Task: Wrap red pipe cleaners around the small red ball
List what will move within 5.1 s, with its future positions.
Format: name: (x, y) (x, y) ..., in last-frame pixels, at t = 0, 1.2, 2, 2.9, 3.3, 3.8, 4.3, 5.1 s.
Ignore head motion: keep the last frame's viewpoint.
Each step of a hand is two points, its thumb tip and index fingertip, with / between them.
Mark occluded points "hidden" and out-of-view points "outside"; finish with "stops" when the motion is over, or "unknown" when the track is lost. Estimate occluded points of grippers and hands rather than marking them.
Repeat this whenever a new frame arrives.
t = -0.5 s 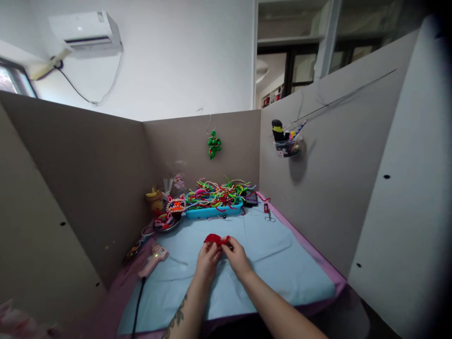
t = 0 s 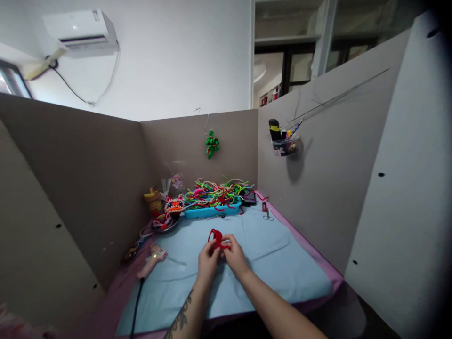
red pipe-cleaner ball: (217, 238) (219, 246) (219, 252) (217, 255) (220, 256) stops
left hand: (222, 247)/(220, 240) (218, 247)/(219, 246) (218, 250)/(218, 249) (217, 250)/(220, 252) (218, 251)/(221, 253) (217, 250)/(220, 253) (220, 256)/(223, 253) (218, 252)/(221, 251)
right hand: (222, 244)/(221, 243) (224, 246)/(217, 237) (224, 252)/(220, 249) (221, 257)/(216, 254) (225, 256)/(219, 256) (229, 249)/(226, 252) (226, 253)/(220, 254) (225, 254)/(222, 256)

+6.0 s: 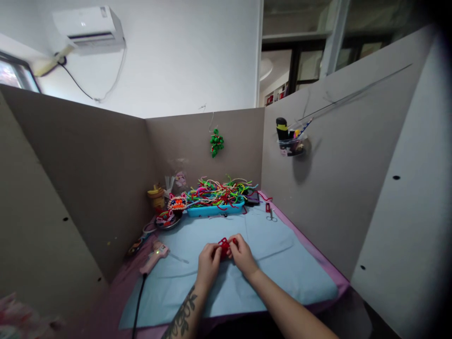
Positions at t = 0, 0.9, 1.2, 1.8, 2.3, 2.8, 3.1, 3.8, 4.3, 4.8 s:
red pipe-cleaner ball: (224, 248) (215, 239) (217, 238) (216, 236) (220, 236) (227, 241) (227, 241) (219, 242) stops
left hand: (220, 248)/(223, 250) (212, 241)/(214, 239) (214, 242)/(215, 239) (218, 242)/(219, 239) (222, 245)/(218, 238) (223, 247)/(222, 240) (226, 247)/(223, 242) (220, 244)/(220, 244) (224, 248)/(223, 247) (223, 248)/(222, 249)
right hand: (230, 240)/(229, 243) (227, 248)/(224, 249) (227, 243)/(228, 245) (225, 242)/(226, 246) (227, 244)/(226, 247) (230, 240)/(230, 233) (229, 242)/(229, 234) (225, 248)/(224, 251) stops

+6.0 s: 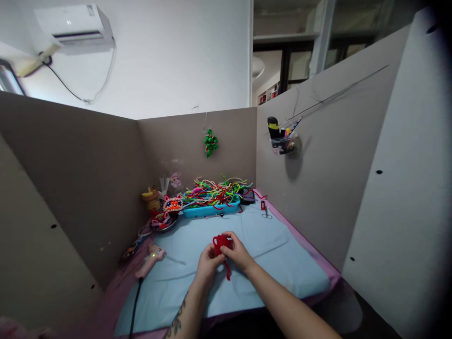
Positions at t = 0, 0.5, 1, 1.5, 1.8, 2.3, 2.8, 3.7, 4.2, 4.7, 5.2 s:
red pipe-cleaner ball: (221, 245) (223, 244) (223, 243) (223, 244) (223, 244) (222, 250) (210, 240) (210, 243) (213, 244) stops
left hand: (227, 255)/(221, 252) (221, 247)/(221, 247) (213, 242)/(220, 242) (217, 245)/(216, 247) (217, 245)/(218, 241) (216, 245)/(219, 240) (209, 242)/(202, 240) (209, 242)/(201, 242) (214, 243)/(207, 243) (212, 242)/(204, 241) (210, 242)/(203, 241)
right hand: (221, 248)/(223, 236) (222, 247)/(224, 237) (224, 245)/(227, 235) (225, 246)/(228, 236) (224, 247)/(227, 238) (224, 252)/(224, 241) (222, 248)/(219, 247) (219, 251)/(212, 248) (223, 246)/(220, 250) stops

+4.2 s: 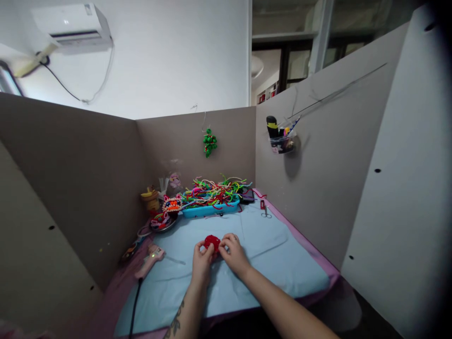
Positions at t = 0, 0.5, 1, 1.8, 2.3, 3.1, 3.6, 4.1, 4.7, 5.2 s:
left hand: (213, 243)/(206, 243) (211, 242)/(203, 241) (209, 242)/(203, 241) (218, 246)/(211, 242) (218, 246)/(214, 244) (217, 245)/(212, 244) (218, 246)/(215, 246) (216, 245)/(213, 246) (219, 247)/(216, 247) (218, 248)/(217, 245)

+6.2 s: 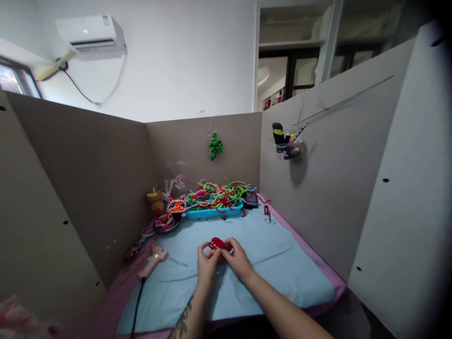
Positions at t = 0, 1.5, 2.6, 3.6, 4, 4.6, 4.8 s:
left hand: (220, 248)/(209, 245) (206, 244)/(199, 243) (218, 247)/(205, 237) (210, 245)/(201, 242) stops
right hand: (223, 250)/(223, 247) (229, 243)/(225, 238) (223, 252)/(221, 252) (224, 254)/(222, 255) (226, 253)/(224, 256) stops

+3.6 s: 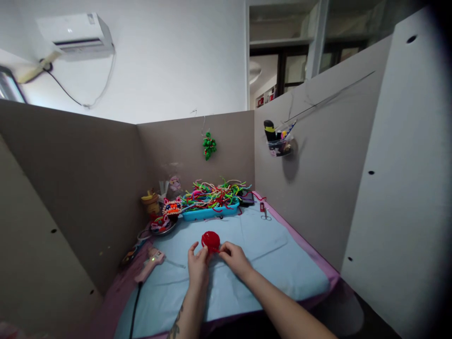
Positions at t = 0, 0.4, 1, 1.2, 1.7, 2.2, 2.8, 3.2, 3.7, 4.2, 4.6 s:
left hand: (207, 245)/(198, 243) (207, 245)/(198, 243) (208, 245)/(200, 243) (209, 244)/(202, 243) (210, 244)/(202, 241) (211, 245)/(203, 240) (216, 246)/(207, 238) stops
right hand: (222, 253)/(220, 255) (224, 252)/(221, 255) (224, 250)/(221, 252) (225, 249)/(222, 251) (225, 249)/(221, 251) (224, 250)/(219, 251) (224, 248)/(221, 251) (221, 248)/(221, 250) (217, 242)/(220, 246) (217, 248)/(221, 253) (220, 248)/(223, 252)

